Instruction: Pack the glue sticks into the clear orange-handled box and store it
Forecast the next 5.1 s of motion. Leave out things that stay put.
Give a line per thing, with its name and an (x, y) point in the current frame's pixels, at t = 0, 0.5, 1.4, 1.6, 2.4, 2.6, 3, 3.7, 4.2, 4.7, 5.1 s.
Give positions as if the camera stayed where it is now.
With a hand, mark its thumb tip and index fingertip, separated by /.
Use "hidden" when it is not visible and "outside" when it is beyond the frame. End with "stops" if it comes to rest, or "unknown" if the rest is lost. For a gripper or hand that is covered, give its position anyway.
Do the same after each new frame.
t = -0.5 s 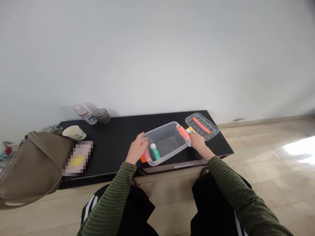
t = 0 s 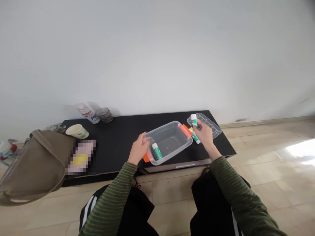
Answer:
green and white glue stick: (194, 122) (164, 145) (162, 149) stops
green and white glue stick: (194, 136) (194, 136) (194, 136) (194, 136) (194, 122) (179, 125) (168, 143) (167, 147) stops
yellow glue stick: (194, 130) (194, 130) (194, 130) (194, 130) (194, 130) (194, 130) (194, 130) (194, 130) (192, 132) (181, 119) (171, 140)
right hand: (194, 126)/(195, 127) (165, 148)/(168, 145) (189, 122)/(186, 120) (196, 130)/(194, 129) (193, 126)/(195, 125) (179, 130)/(180, 128) (171, 147)/(172, 145) (176, 132)/(173, 132) (193, 134)/(194, 132) (182, 125)/(182, 120) (173, 144)/(173, 143)

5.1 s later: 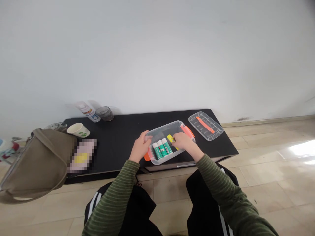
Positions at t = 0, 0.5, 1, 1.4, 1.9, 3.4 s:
clear lid with orange handle: (206, 125) (206, 125) (205, 125) (204, 120) (198, 128) (173, 140)
yellow glue stick: (172, 140) (172, 145) (177, 144) stops
left hand: (149, 140)/(149, 131) (149, 140)/(150, 131) (149, 137)/(144, 130) (149, 139)/(146, 137) (155, 133)/(155, 132) (157, 142)/(160, 140)
right hand: (174, 143)/(174, 142) (172, 141)/(173, 136) (208, 137)/(208, 137) (209, 131)/(207, 130) (219, 118)/(215, 122) (189, 138)/(189, 138)

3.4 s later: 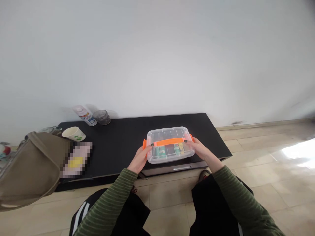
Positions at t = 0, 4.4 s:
clear plastic box with orange latches: (169, 147) (166, 184)
clear lid with orange handle: (169, 142) (166, 178)
left hand: (154, 145)/(156, 143) (155, 184)/(155, 178)

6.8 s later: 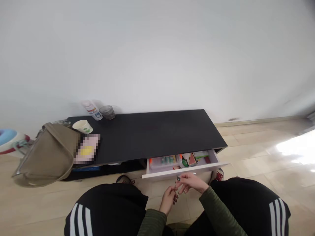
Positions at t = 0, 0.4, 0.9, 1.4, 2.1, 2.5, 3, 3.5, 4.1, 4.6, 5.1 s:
clear plastic box with orange latches: (165, 161) (166, 171) (181, 172) (195, 155) (174, 134) (174, 131) (173, 131) (167, 127) (164, 124) stops
clear lid with orange handle: (165, 159) (167, 167) (181, 169) (196, 150) (174, 128) (174, 126) (173, 127) (198, 114) (201, 123) stops
green and white glue stick: hidden hidden hidden hidden hidden hidden hidden (166, 128) (166, 128) (166, 128) (159, 131)
green and white glue stick: hidden hidden hidden hidden hidden hidden hidden (171, 127) (171, 127) (171, 127) (160, 127)
yellow glue stick: hidden hidden hidden (205, 164) (182, 125) (183, 118) stops
pale drawer with metal handle: (186, 172) (188, 189) (188, 189) (183, 173) (181, 160) stops
left hand: (176, 192)/(177, 191) (180, 198)/(182, 198) (182, 197)/(181, 196) (181, 173)/(178, 176) (159, 126)/(158, 131) (158, 125)/(159, 132) (155, 127)/(156, 132) (148, 127)/(150, 129) (162, 134)/(162, 130) (163, 134)/(163, 133) (163, 135)/(162, 134)
right hand: (177, 178)/(178, 180) (179, 165)/(181, 165) (190, 168)/(193, 165) (214, 147)/(214, 145) (190, 125)/(192, 131) (192, 123)/(191, 126) (188, 123)/(187, 117) (211, 114)/(221, 107) (212, 132)/(205, 129) (175, 121)/(171, 119) (156, 126)/(159, 124)

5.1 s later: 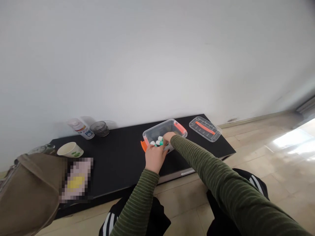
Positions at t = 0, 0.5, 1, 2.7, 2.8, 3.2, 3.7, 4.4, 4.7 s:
green and white glue stick: (153, 144) (153, 144) (153, 144) (153, 144) (150, 145) (150, 138) (185, 151) (200, 134) (194, 134)
green and white glue stick: (160, 144) (175, 149) (193, 136) stops
green and white glue stick: (162, 140) (176, 144) (197, 132) (195, 136) stops
yellow glue stick: (196, 136) (196, 136) (196, 136) (196, 136) (152, 145) (147, 134) (187, 141) (196, 134) (198, 131)
white glue stick cap: hidden hidden (180, 143) hidden (195, 145) stops
white glue stick cap: hidden hidden (176, 137) hidden (186, 142) stops
yellow glue stick cap: hidden hidden hidden hidden hidden hidden (180, 143) (188, 147) (186, 146)
left hand: (167, 150)/(166, 148) (171, 139)/(169, 134) (175, 138)/(174, 137) (179, 160)/(176, 154) (177, 158)/(176, 154) (174, 153)/(173, 148) (181, 141)/(182, 146) (189, 148)/(184, 147) (185, 149)/(183, 145)
right hand: (157, 139)/(160, 136) (175, 151)/(173, 140) (193, 142)/(195, 134) unknown

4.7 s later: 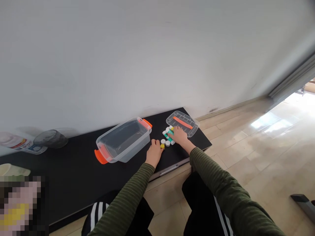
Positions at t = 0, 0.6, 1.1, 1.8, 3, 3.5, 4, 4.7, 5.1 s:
green and white glue stick: (171, 132) (168, 135) (165, 135) stops
green and white glue stick: (169, 133) (169, 133) (169, 133) (169, 133) (169, 138) (164, 141) (166, 141) (169, 136) (177, 132)
white glue stick cap: hidden hidden hidden (152, 144) (153, 144) (152, 139) (156, 139) (162, 133) (172, 129)
left hand: (162, 149)/(160, 145) (162, 154)/(159, 142) (160, 150)/(160, 143) (144, 136)/(151, 158) (153, 146)/(154, 142) (151, 139)/(153, 139) (155, 139)/(156, 138) (160, 138)/(158, 134) (156, 144)/(160, 138)
right hand: (169, 134)/(174, 130) (169, 137)/(173, 132) (175, 136)/(173, 133) (174, 129)/(176, 149) (174, 143)/(175, 142) (172, 148)/(171, 146) (173, 145)/(170, 139) (174, 141)/(174, 139) (180, 135)/(182, 133)

